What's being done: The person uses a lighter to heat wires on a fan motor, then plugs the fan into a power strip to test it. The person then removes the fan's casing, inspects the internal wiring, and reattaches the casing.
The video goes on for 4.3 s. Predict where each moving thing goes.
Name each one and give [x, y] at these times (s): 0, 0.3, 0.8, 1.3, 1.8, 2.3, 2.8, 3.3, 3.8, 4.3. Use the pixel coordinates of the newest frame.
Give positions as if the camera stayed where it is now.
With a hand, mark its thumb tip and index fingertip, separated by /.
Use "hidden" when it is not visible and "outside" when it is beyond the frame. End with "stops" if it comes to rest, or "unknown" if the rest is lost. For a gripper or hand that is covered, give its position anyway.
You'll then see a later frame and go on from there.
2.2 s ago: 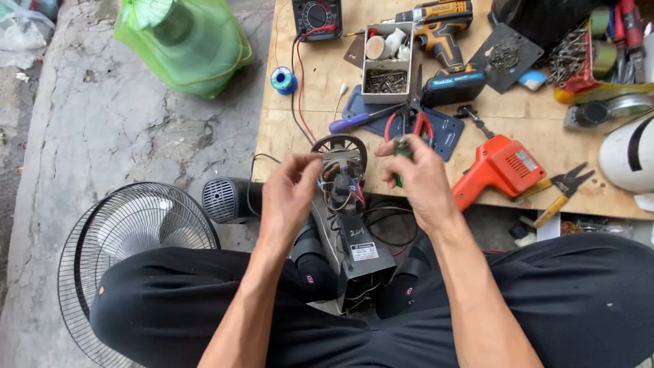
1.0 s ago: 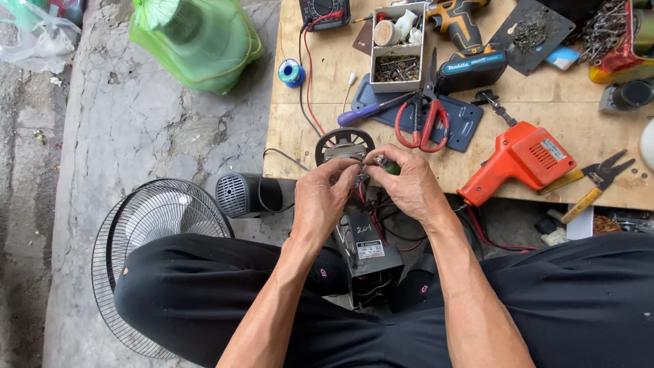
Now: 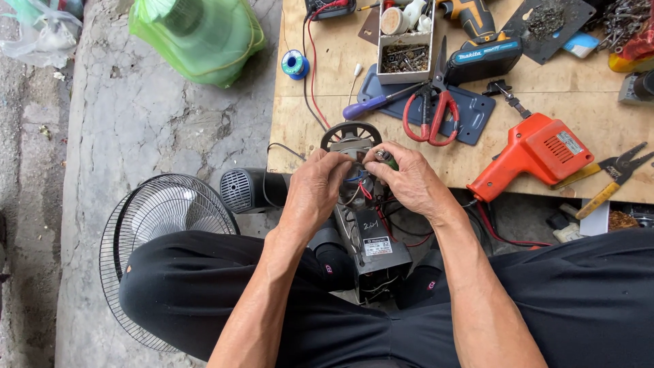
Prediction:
green lighter: [388, 159] [389, 160] [387, 159] [391, 156] [389, 156] [395, 160] [401, 172] [408, 183] [404, 184] [397, 183]
left hand: [348, 165]/[354, 160] [353, 168]/[356, 161] [357, 166]/[359, 159] [356, 164]/[358, 162] [359, 165]/[363, 158] [347, 169]/[348, 162] [360, 168]/[358, 163] [365, 167]/[363, 163] [362, 167]/[363, 160] [361, 160]/[361, 155]
right hand: [370, 165]/[366, 163] [369, 165]/[366, 165] [366, 162]/[361, 161] [370, 162]/[367, 149] [367, 160]/[366, 152] [370, 159]/[369, 150] [414, 158]/[405, 155] [405, 151]/[390, 158] [402, 159]/[388, 163] [378, 155]/[377, 160]

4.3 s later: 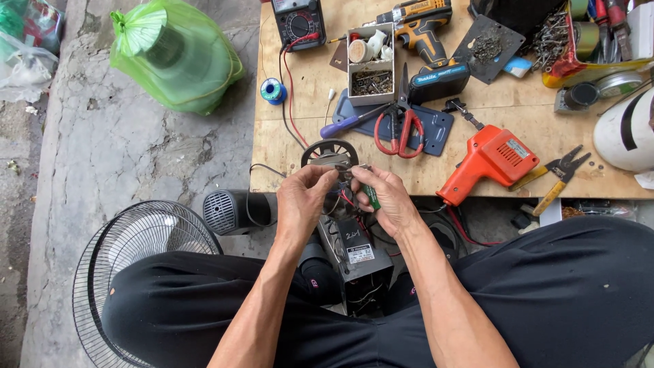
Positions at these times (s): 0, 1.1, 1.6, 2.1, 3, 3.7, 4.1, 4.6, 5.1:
green lighter: [371, 193] [369, 189] [365, 180] [372, 185] [361, 184] [362, 188] [360, 190] stops
left hand: [337, 173]/[337, 169] [339, 176]/[334, 171] [332, 177]/[330, 171] [342, 172]/[341, 167] [342, 176]/[341, 171] [341, 177]/[340, 170] [335, 183]/[338, 173] [336, 187]/[332, 167] [342, 189]/[329, 162]
right hand: [352, 169]/[351, 174] [351, 171]/[350, 173] [351, 166]/[353, 168] [368, 165]/[366, 185] [364, 171]/[361, 184] [365, 169]/[362, 181] [363, 170]/[358, 180] [362, 169]/[356, 179] [366, 170]/[365, 182]

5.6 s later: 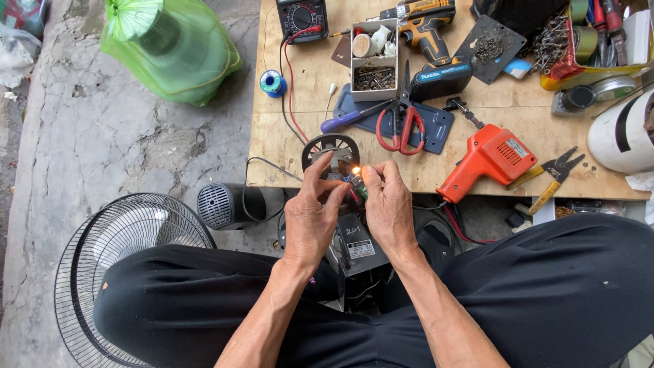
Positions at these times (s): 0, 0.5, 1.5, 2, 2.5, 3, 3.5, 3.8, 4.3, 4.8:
green lighter: [359, 187] [373, 186] [376, 189] [368, 184] [365, 183] [374, 183] [369, 183] [365, 179] [374, 175] [376, 183]
left hand: [347, 185]/[331, 152] [347, 187]/[333, 159] [339, 191]/[349, 186] [339, 193]/[349, 188] [338, 194]/[347, 189] [338, 194]/[347, 189] [340, 190]/[346, 187] [339, 186]/[341, 182] [335, 182]/[335, 180] [327, 186]/[327, 182]
right hand: [370, 165]/[369, 176] [379, 166]/[374, 174] [374, 174]/[377, 194] [369, 167]/[373, 183] [366, 168]/[367, 186] [371, 162]/[367, 175] [365, 166]/[362, 181] [366, 166]/[365, 183] [375, 160]/[374, 185] [378, 161]/[369, 172]

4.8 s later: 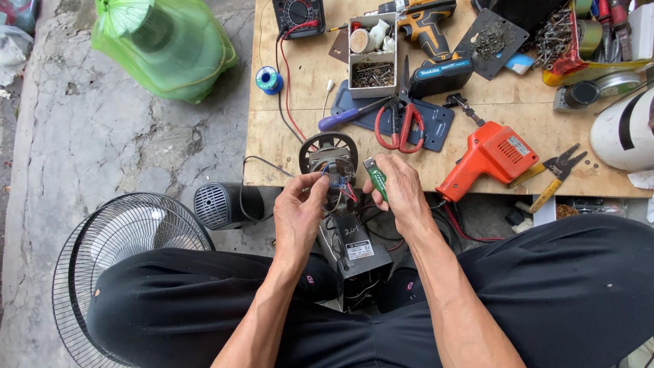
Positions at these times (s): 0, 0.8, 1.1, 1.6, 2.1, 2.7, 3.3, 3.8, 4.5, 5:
green lighter: [376, 179] [365, 181] [363, 176] [366, 175] [389, 175] [380, 180] [380, 179] [381, 206] stops
left hand: [327, 183]/[327, 178] [337, 177]/[337, 166] [335, 176]/[335, 164] [337, 176]/[335, 165] [372, 201]/[342, 178] [370, 186]/[354, 183] [346, 191]/[350, 179] [363, 197]/[366, 189] [363, 206]/[366, 191] [364, 206]/[366, 192]
right hand: [378, 157]/[369, 168] [360, 164]/[359, 177] [362, 160]/[361, 172] [366, 159]/[363, 172] [370, 178]/[371, 171] [363, 179]/[361, 174] [360, 183]/[358, 176] [366, 181]/[362, 188] stops

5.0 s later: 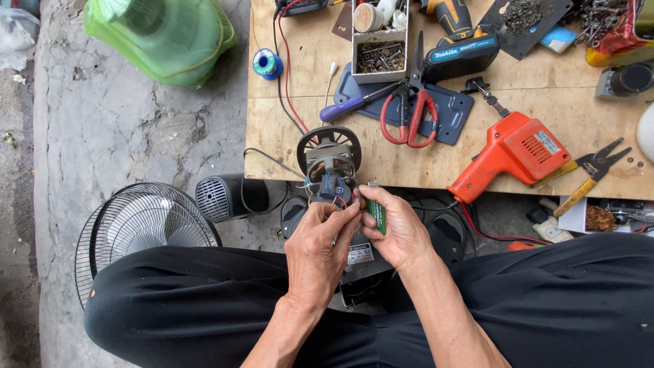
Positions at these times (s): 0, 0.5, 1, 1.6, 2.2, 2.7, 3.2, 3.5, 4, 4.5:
green lighter: [376, 212] [374, 210] [381, 212] [379, 216] [374, 205] [372, 207] [365, 198] [362, 191] [365, 194] [365, 195]
left hand: [356, 218]/[359, 203] [357, 218]/[360, 204] [354, 217]/[355, 206] [353, 221]/[354, 211] [352, 204]/[347, 196] [343, 194]/[344, 190] [336, 188]/[338, 185] [338, 191]/[339, 186] [341, 196]/[342, 192] [342, 198]/[343, 194]
right hand: [363, 189]/[356, 194] [358, 181]/[360, 197] [365, 187]/[355, 196] [360, 197]/[367, 208] [354, 184]/[357, 191] [352, 185]/[356, 190] [364, 174]/[354, 189] [367, 176]/[360, 189] [369, 182]/[363, 196] [369, 179]/[366, 196]

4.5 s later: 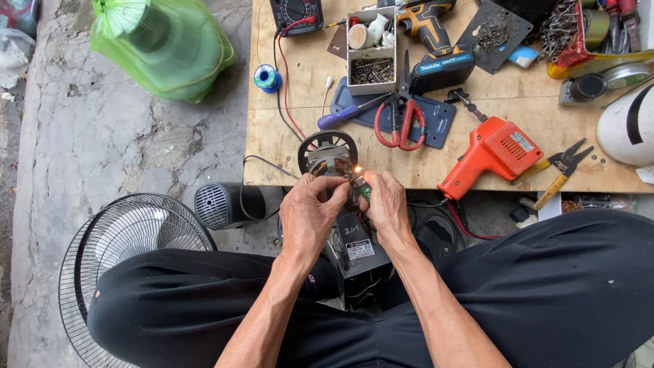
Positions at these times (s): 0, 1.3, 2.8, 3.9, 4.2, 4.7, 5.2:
green lighter: [364, 189] [363, 195] [371, 195] [392, 185] [410, 177] [443, 134] [443, 134]
fan motor with black stand: [345, 213] [345, 213] [345, 213] [345, 213] [345, 213] [333, 204] [331, 189]
left hand: [345, 188]/[346, 184] [349, 199]/[347, 193] [361, 203]/[358, 200] [352, 200]/[351, 197] [299, 192]/[300, 178] [279, 152]/[287, 146] [275, 146]/[279, 143]
right hand: [368, 174]/[365, 190] [366, 182]/[361, 194] [364, 173]/[362, 187] [374, 161]/[372, 167] [399, 142]/[390, 159] [320, 265]/[361, 224] [337, 262]/[360, 220]

